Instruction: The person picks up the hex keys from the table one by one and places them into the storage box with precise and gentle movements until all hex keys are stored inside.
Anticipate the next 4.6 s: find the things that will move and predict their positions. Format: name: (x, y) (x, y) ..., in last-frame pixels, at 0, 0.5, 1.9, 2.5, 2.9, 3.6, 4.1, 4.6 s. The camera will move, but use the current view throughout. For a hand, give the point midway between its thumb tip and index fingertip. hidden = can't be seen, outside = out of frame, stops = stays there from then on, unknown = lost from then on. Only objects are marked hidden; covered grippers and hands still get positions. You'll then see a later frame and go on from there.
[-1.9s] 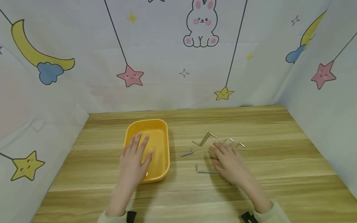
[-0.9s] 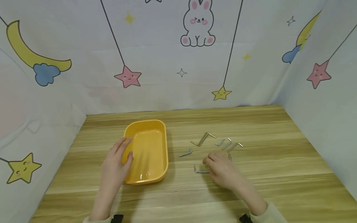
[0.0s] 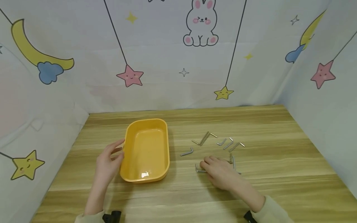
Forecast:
long silver hex key: (203, 172) (203, 172) (201, 172) (199, 173) (199, 173) (196, 173) (190, 172) (185, 168)
right hand: (202, 169) (202, 169) (202, 168) (201, 168) (201, 169) (196, 169) (193, 169) (190, 165)

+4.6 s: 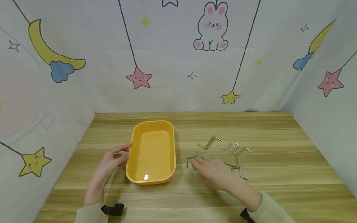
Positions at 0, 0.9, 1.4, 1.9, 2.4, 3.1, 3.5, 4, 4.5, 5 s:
long silver hex key: (194, 170) (193, 161) (179, 159) (168, 161) (159, 162) (153, 164) (152, 168) (151, 169) (152, 168) (156, 171)
right hand: (197, 168) (193, 161) (180, 158) (169, 160) (161, 161) (157, 163) (155, 166) stops

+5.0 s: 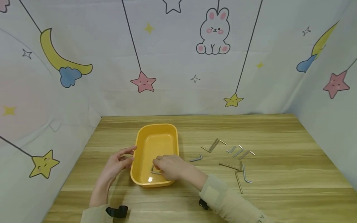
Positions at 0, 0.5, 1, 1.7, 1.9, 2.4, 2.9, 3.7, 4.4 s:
right hand: (159, 169) (159, 167) (162, 167) (167, 166) (169, 168) (176, 168) (180, 168) (186, 164) (188, 159)

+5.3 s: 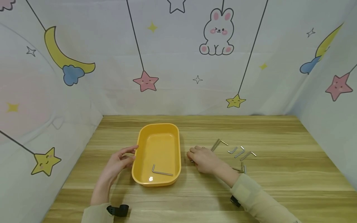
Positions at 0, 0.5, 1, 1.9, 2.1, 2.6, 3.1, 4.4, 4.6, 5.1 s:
short silver hex key: (192, 161) (192, 161) (193, 160) (195, 158) (194, 158) (192, 157) (188, 157) (173, 161) (172, 162) (171, 167)
right hand: (192, 160) (191, 160) (191, 158) (190, 157) (190, 157) (189, 156) (184, 157) (169, 160) (169, 161) (168, 163)

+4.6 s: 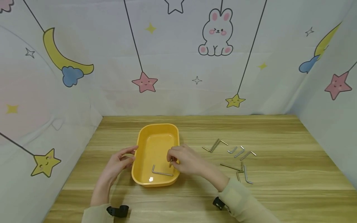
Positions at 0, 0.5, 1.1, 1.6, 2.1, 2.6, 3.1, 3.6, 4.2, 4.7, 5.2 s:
short silver hex key: (171, 163) (170, 168) (166, 170) stops
right hand: (168, 161) (167, 164) (165, 161) (166, 160) (171, 160) (181, 163) (193, 168) (208, 168) (217, 167) (222, 164) (224, 164)

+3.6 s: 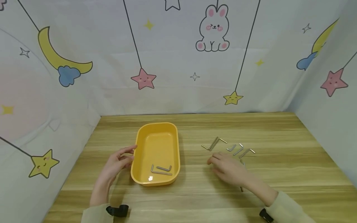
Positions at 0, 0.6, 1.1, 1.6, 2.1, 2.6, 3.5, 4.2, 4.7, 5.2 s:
long brass hex key: (230, 163) (230, 163) (230, 163) (230, 163) (226, 161) (225, 160) (224, 160) (222, 159) (220, 159) (216, 158)
right hand: (206, 165) (216, 165) (221, 162) (223, 162) (222, 161) (222, 161) (220, 160) (219, 159) (215, 160) (212, 159)

